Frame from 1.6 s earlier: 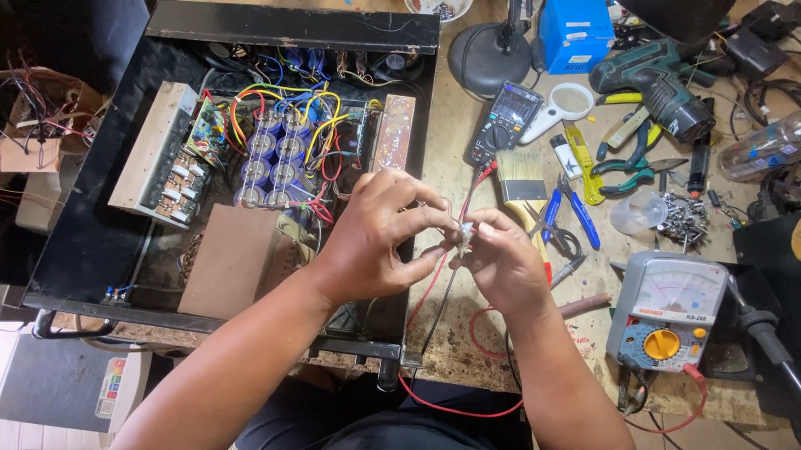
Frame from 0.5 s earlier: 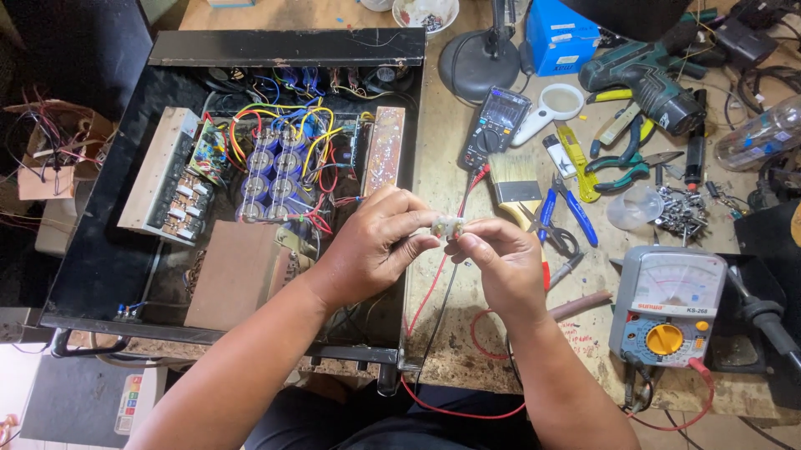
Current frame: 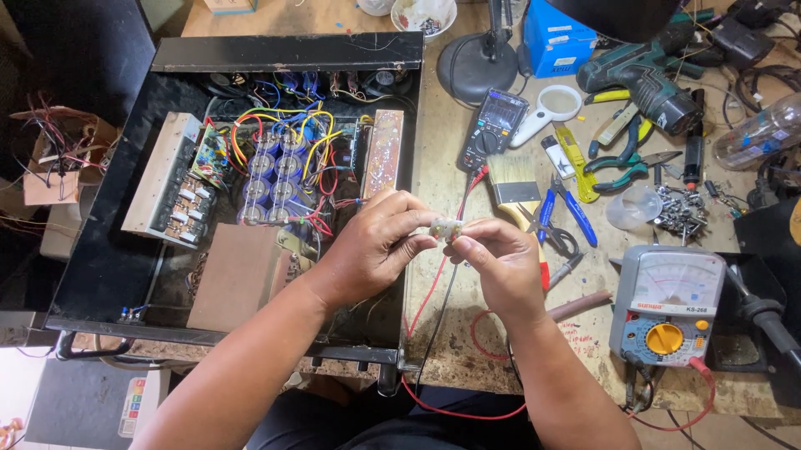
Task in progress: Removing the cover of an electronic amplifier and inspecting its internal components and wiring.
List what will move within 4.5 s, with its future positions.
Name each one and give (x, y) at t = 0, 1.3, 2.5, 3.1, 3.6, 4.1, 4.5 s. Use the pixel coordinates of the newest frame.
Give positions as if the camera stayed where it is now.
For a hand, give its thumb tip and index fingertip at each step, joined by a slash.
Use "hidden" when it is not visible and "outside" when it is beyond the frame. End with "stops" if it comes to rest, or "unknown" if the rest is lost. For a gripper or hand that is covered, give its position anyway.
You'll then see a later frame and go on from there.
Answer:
small wired potentiometer: (446, 229) (468, 203) (447, 235) (441, 234) (383, 295) (232, 386) (198, 401)
left hand: (436, 239)/(444, 225) (161, 395)/(168, 398) outside unknown
right hand: (457, 240)/(461, 234) (508, 174)/(496, 168) (487, 206)/(485, 191) (483, 210)/(482, 195) (443, 247)/(443, 239) (323, 312)/(318, 299) (307, 311)/(296, 286)

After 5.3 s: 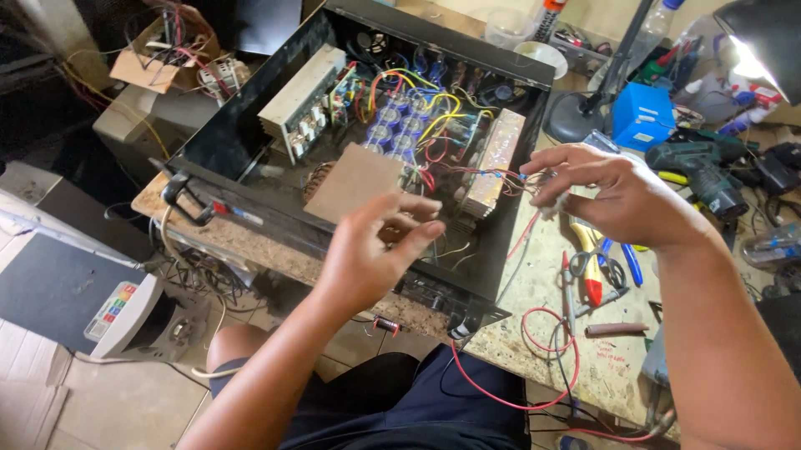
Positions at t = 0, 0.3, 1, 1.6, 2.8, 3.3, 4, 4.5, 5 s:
open black amplifier chassis: (373, 153) (373, 153) (374, 141) stops
small wired potentiometer: (547, 194) (553, 175) stops
red test lead: (513, 404) (513, 404) (460, 366) (474, 388) (496, 393) stops
left hand: (438, 235)/(436, 209) (417, 277)/(423, 255) (442, 259)/(449, 243) (501, 228)/(495, 223) (504, 233)/(494, 224) (504, 221)/(495, 221) (501, 211)/(493, 216) stops
right hand: (553, 204)/(534, 205) (582, 274)/(562, 263) (465, 317)/(478, 323) (498, 248)/(464, 259) (458, 297)/(443, 328) (686, 269)/(679, 263) (756, 218)/(734, 231) (669, 214)/(693, 221) (701, 213)/(700, 209)

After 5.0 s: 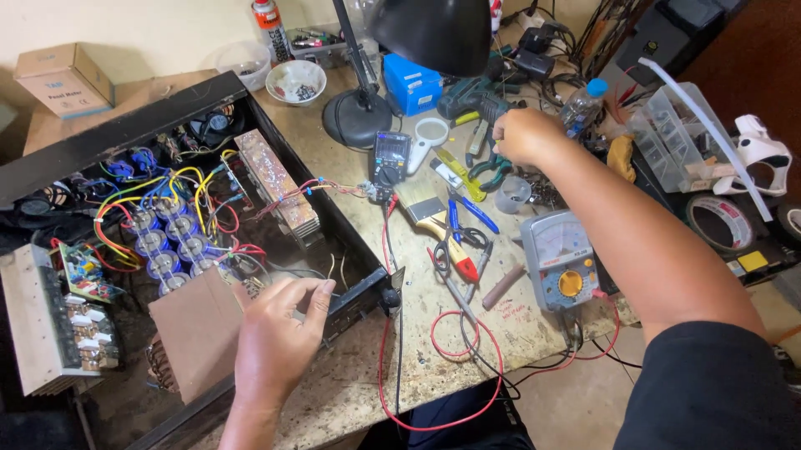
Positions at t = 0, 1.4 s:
left hand: (330, 290)/(330, 291) (285, 289)/(302, 277)
right hand: (497, 147)/(495, 141) (490, 158)/(514, 149)

